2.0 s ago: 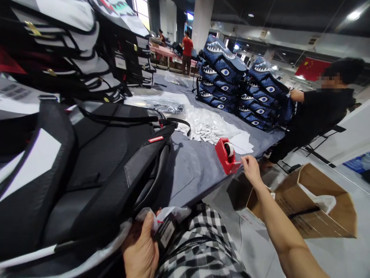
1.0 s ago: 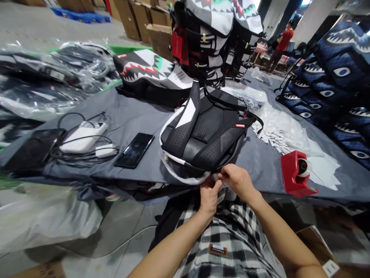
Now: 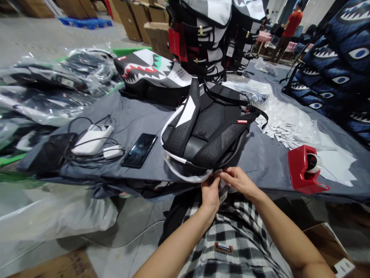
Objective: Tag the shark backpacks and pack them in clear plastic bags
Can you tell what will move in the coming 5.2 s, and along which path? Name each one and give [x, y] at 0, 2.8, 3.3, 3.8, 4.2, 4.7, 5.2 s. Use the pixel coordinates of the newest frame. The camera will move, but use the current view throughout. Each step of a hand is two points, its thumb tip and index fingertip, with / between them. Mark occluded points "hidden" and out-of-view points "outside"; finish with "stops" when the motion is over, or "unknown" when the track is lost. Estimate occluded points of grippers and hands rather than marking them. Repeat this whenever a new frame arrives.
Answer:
black and white shark backpack: [207, 130] [215, 145] [215, 141] [225, 153] [223, 153] [227, 143] [235, 146]
left hand: [222, 172]/[216, 170] [168, 112]/[172, 118] [164, 70]/[164, 84] [186, 66]/[184, 86] [213, 101]/[208, 96] [249, 124]/[254, 125] [254, 123]/[265, 113]
right hand: [219, 173]/[226, 182] [178, 123]/[183, 127] [174, 97]/[165, 87] [202, 141]/[198, 140] [261, 127]/[258, 128] [256, 115]/[257, 115] [289, 116]/[288, 119]

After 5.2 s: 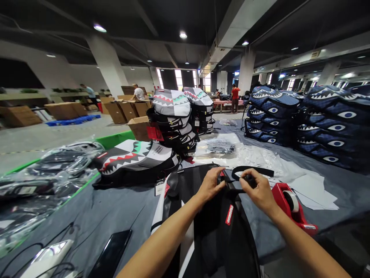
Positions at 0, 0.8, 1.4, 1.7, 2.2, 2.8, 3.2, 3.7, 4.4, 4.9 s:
black and white shark backpack: [208, 224] [202, 231] [204, 219] [206, 226] [208, 244] [210, 223] [208, 220] [209, 225] [207, 222] [200, 230]
left hand: [225, 181]/[230, 170] [222, 231]/[222, 243] [187, 174]/[182, 169] [188, 184]/[185, 175] [192, 187]/[188, 184] [210, 191]/[203, 180] [210, 192]/[204, 180] [210, 196]/[203, 186] [207, 194]/[201, 183] [200, 187]/[197, 182]
right hand: [240, 180]/[241, 181] [205, 175]/[206, 165] [204, 175]/[205, 166] [209, 180]/[207, 171] [206, 183]/[206, 177] [207, 174]/[204, 168] [212, 173]/[206, 169] [209, 175]/[203, 171] [180, 182]/[178, 177] [179, 215]/[176, 211]

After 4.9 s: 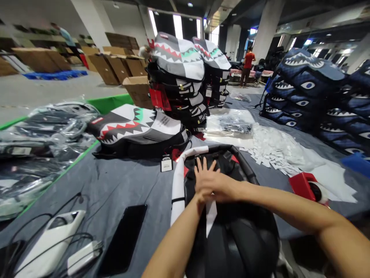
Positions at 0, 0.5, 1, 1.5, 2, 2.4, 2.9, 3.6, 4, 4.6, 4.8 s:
black and white shark backpack: [223, 212] [223, 205] [222, 202] [219, 203] [232, 228] [229, 226] [228, 204] [224, 193] stops
left hand: [217, 167]/[212, 162] [241, 222]/[233, 220] [235, 245]/[229, 245] [225, 202]/[224, 186] [239, 229]/[233, 203] [240, 189]/[233, 173] [233, 183]/[234, 167] stops
right hand: [202, 198]/[199, 194] [220, 214]/[223, 217] [228, 199]/[227, 203] [226, 251]/[229, 246] [233, 208]/[229, 203] [230, 178]/[227, 167] [237, 139]/[236, 142] [226, 138]/[227, 138] stops

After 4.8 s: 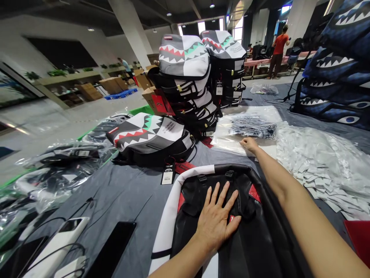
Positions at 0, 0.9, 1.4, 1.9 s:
right hand: [239, 143]/[241, 146] [235, 142]/[238, 144] [245, 130]/[247, 133] unknown

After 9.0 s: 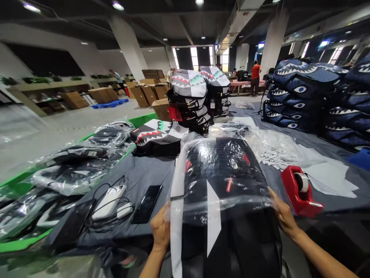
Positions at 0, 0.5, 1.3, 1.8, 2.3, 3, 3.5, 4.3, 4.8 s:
black and white shark backpack: [224, 212] [224, 213] [218, 168] stops
clear plastic bag: [219, 174] [226, 221] [215, 175] [216, 180] [216, 180] [216, 180] [221, 177] [222, 185] [218, 189]
bunch of hang tags with white pouch: hidden hidden [244, 222] [247, 239] [254, 239] [250, 229] [245, 188] hidden hidden
left hand: [170, 214]/[172, 216] [190, 233]/[187, 226] [167, 207]/[165, 209] [246, 215]/[240, 225] [253, 236]/[246, 235] [258, 237]/[253, 235] [242, 190]/[250, 184] [265, 266]/[275, 264] [173, 236]/[168, 245]

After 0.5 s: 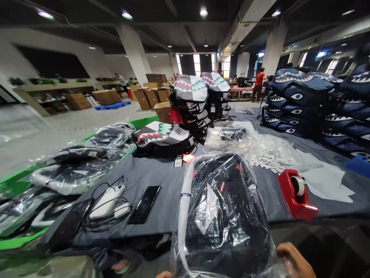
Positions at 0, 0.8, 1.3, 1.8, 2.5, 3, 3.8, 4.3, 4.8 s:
black and white shark backpack: [221, 212] [216, 168] stops
clear plastic bag: [223, 220] [213, 174] [214, 180] [214, 180] [214, 180] [219, 176] [220, 185] [216, 188] [214, 186]
bunch of hang tags with white pouch: hidden [241, 221] [243, 238] [251, 238] [246, 229] [242, 188] hidden hidden hidden
left hand: [187, 232]/[185, 225] [165, 205]/[163, 207] [242, 214]/[236, 224] [248, 235]/[242, 235] [254, 237]/[249, 235] [239, 189]/[247, 184] [260, 265]/[270, 263] [170, 234]/[165, 243] [156, 250]/[155, 246]

